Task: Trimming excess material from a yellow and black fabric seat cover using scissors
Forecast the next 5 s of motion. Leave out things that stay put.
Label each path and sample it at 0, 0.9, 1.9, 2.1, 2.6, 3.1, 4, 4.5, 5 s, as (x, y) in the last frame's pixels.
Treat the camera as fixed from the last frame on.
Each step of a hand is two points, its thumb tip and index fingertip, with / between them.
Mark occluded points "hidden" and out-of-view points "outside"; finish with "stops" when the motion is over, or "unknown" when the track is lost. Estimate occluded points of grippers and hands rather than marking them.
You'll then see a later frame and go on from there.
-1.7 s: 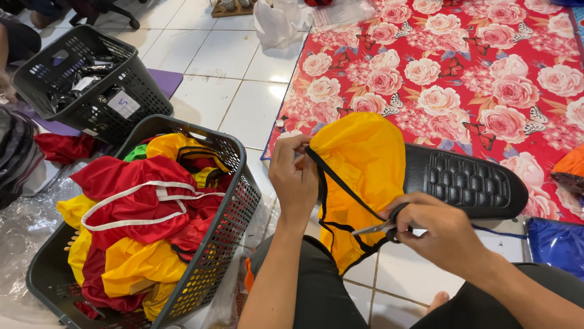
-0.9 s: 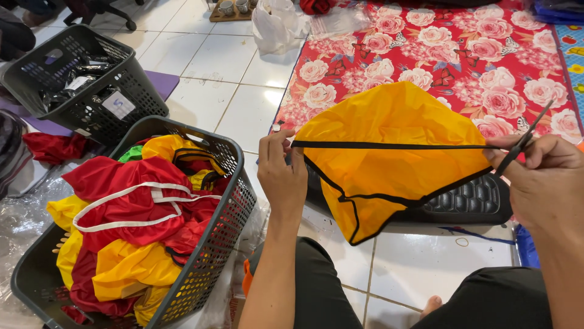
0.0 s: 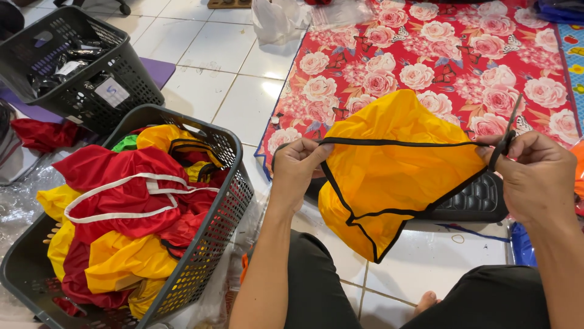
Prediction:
yellow fabric seat cover with black trim: (392, 164) (372, 174) (404, 234) (403, 236) (402, 237) (401, 172) (383, 170) (380, 173) (389, 173)
black-handled scissors: (505, 140) (446, 195) (453, 190) (453, 189) (455, 187) (448, 243) (456, 225) (498, 194) (545, 170)
left hand: (327, 147)/(324, 153) (375, 173)/(367, 185) (389, 205)/(401, 210) (383, 202)/(399, 207) (391, 211)/(403, 205) (375, 176)/(378, 168) (338, 160)/(337, 147) (337, 156)/(330, 144) (330, 157)/(333, 144)
right hand: (488, 154)/(517, 160) (423, 217)/(469, 139) (443, 212)/(448, 154) (443, 214)/(443, 160) (441, 211)/(441, 163) (450, 225)/(464, 225) (460, 212)/(469, 210) (486, 173)/(517, 172) (528, 153)/(574, 146)

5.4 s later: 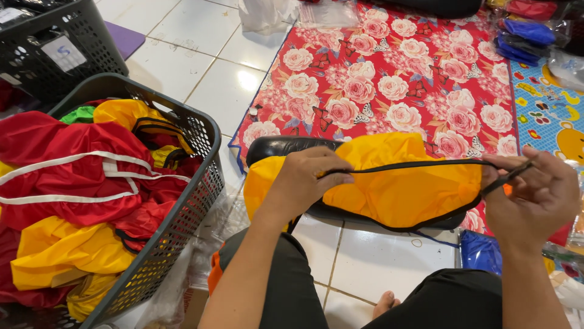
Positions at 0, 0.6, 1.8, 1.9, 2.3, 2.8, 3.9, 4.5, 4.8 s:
yellow fabric seat cover with black trim: (388, 183) (380, 219) (403, 214) (407, 211) (409, 210) (410, 206) (356, 198) (371, 219) (366, 218)
black-handled scissors: (507, 177) (486, 162) (526, 157) (531, 158) (531, 153) (548, 156) (440, 188) (402, 210) (397, 212)
left hand: (351, 178)/(349, 168) (335, 168)/(320, 189) (341, 165)/(353, 181) (342, 168)/(354, 177) (345, 179)/(357, 173) (346, 219)/(361, 182) (357, 186)/(354, 178) (362, 202)/(365, 188) (364, 205)/(367, 190)
right hand: (486, 167)/(533, 155) (468, 179)/(473, 153) (495, 166)/(515, 153) (501, 163)/(522, 150) (498, 157)/(527, 147) (518, 152)/(548, 149) (422, 210)/(448, 166) (407, 231)/(414, 199) (409, 234)/(412, 199)

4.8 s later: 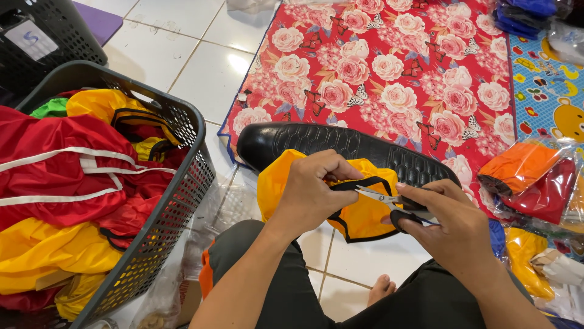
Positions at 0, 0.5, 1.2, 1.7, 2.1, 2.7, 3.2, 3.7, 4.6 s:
yellow fabric seat cover with black trim: (356, 208) (355, 208) (354, 207) (353, 209) (353, 211) (353, 213) (353, 214) (347, 160) (345, 157)
left hand: (354, 195)/(357, 179) (352, 197)/(356, 182) (350, 193)/(353, 180) (350, 194)/(351, 182) (349, 196)/(353, 184) (349, 199)/(350, 186) (349, 198)/(353, 185) (353, 181)/(351, 172) (361, 178)/(349, 173)

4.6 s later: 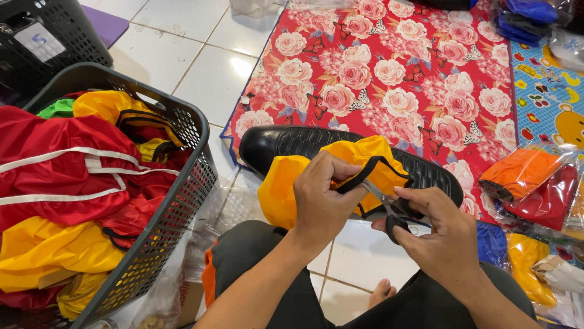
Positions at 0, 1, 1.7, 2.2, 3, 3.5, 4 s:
yellow fabric seat cover with black trim: (349, 160) (344, 154) (341, 153) (349, 156) (349, 199) (323, 150) (318, 154)
black-handled scissors: (385, 200) (384, 199) (387, 195) (400, 185) (421, 179) (407, 189) (401, 193)
left hand: (364, 181)/(352, 175) (363, 179)/(353, 172) (358, 177)/(350, 170) (351, 171)/(343, 161) (364, 184)/(371, 145) (360, 180)/(367, 160) (363, 180)/(365, 168)
right hand: (394, 229)/(399, 193) (385, 225)/(398, 189) (393, 213)/(401, 183) (406, 204)/(416, 172) (426, 203)/(431, 160) (421, 217)/(420, 167) (417, 220)/(414, 172)

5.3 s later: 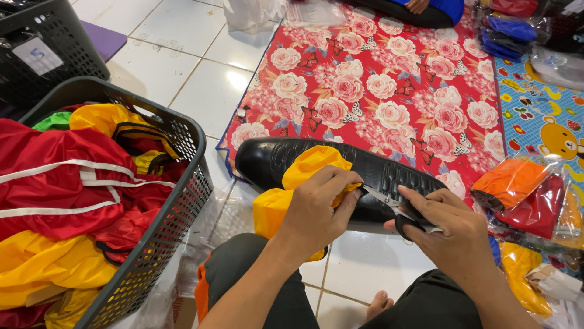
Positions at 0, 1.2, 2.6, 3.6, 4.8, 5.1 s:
yellow fabric seat cover with black trim: (306, 169) (299, 166) (300, 168) (293, 173) stops
left hand: (355, 195)/(359, 181) (351, 191)/(359, 178) (350, 190)/(357, 177) (343, 192)/(347, 179) stops
right hand: (401, 229)/(400, 190) (397, 228)/(402, 185) (398, 227)/(402, 186) (402, 216)/(400, 188) (392, 221)/(392, 187) (393, 218)/(395, 187)

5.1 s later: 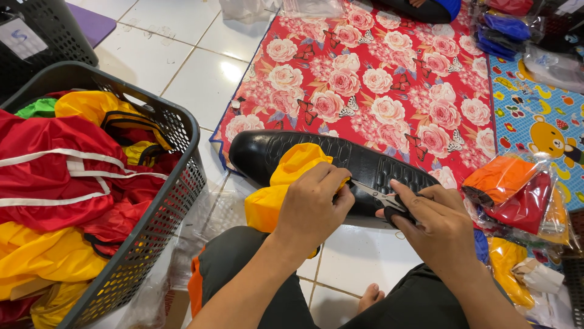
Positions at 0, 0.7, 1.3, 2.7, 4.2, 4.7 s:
right hand: (390, 214)/(393, 184) (389, 219)/(393, 183) (386, 216)/(387, 185) (394, 222)/(394, 182) stops

